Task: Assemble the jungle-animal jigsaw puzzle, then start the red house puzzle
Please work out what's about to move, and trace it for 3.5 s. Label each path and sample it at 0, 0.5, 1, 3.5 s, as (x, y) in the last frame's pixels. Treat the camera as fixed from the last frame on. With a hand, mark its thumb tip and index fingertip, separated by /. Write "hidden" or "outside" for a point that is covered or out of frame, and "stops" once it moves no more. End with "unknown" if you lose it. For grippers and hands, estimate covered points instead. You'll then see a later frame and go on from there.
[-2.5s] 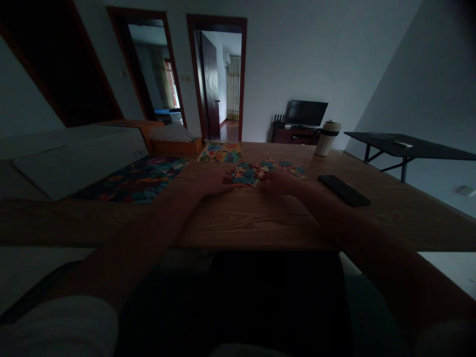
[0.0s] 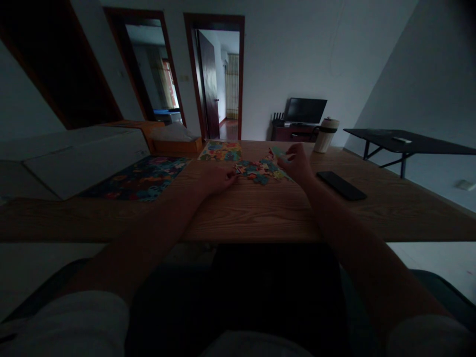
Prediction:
pile of loose jigsaw pieces: (257, 171) (257, 170) (261, 169) (269, 169)
left hand: (235, 177)/(236, 178) (220, 166)/(224, 162) (228, 181)/(233, 180) (233, 184)/(230, 182)
right hand: (278, 159)/(286, 148) (275, 170)/(277, 159) (262, 183)/(260, 179) (247, 189)/(247, 180)

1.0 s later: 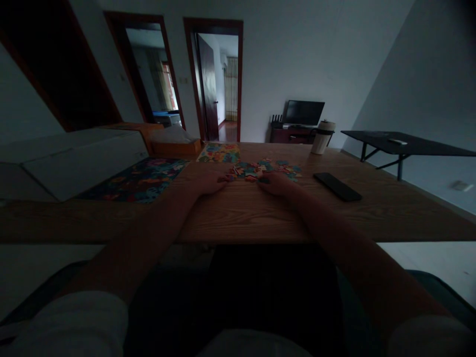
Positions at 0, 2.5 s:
right hand: (259, 184)/(258, 181) (245, 191)/(244, 182)

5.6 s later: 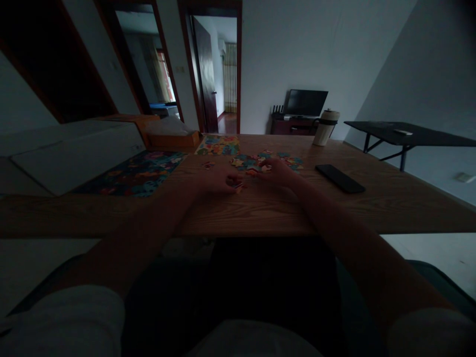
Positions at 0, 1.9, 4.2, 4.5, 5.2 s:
red and white striped jigsaw piece: (251, 173) (243, 181) (243, 185) stops
right hand: (255, 174)/(259, 169) (243, 182)/(248, 179) unknown

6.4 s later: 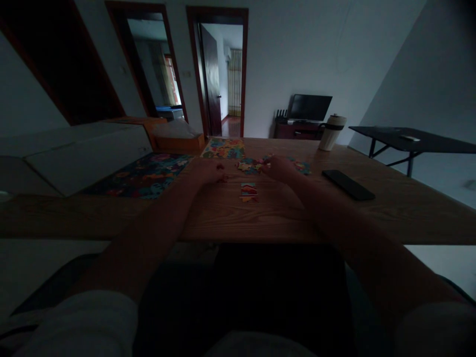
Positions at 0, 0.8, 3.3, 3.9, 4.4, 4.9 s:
dark red jigsaw piece: (225, 178) (225, 178) (232, 187) (235, 188) stops
left hand: (226, 175)/(224, 175) (217, 164)/(217, 163) (232, 198)/(231, 194) (237, 197)/(230, 192) (235, 197)/(230, 192) (217, 183)/(216, 172)
right hand: (260, 168)/(263, 166) (258, 167)/(255, 166) (249, 200)/(254, 193) (251, 195)/(257, 193) (252, 196)/(254, 193) (257, 195)/(255, 187)

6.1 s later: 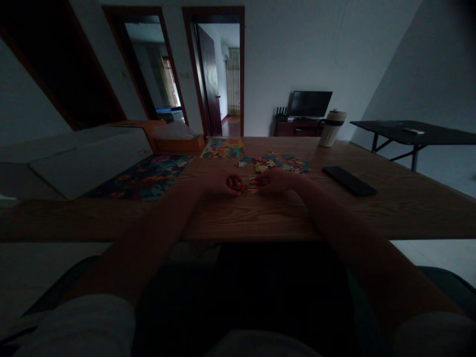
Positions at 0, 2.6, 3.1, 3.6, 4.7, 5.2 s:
dark red jigsaw piece: (239, 189) (238, 189) (237, 192) (219, 197) (226, 201) (226, 201)
left hand: (238, 195)/(242, 189) (237, 191)/(238, 188) (237, 196)/(239, 188) (224, 193)/(228, 185) (242, 194)/(247, 187) (247, 193)/(251, 192)

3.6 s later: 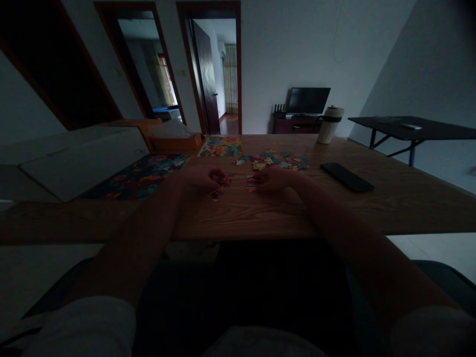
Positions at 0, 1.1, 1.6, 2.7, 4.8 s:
left hand: (221, 192)/(226, 183) (239, 192)/(245, 185) (245, 191)/(249, 191) (221, 201)/(227, 187) unknown
right hand: (254, 192)/(251, 183) (257, 191)/(255, 187) (257, 191)/(253, 185) (254, 192)/(254, 185) (275, 155)/(269, 156)

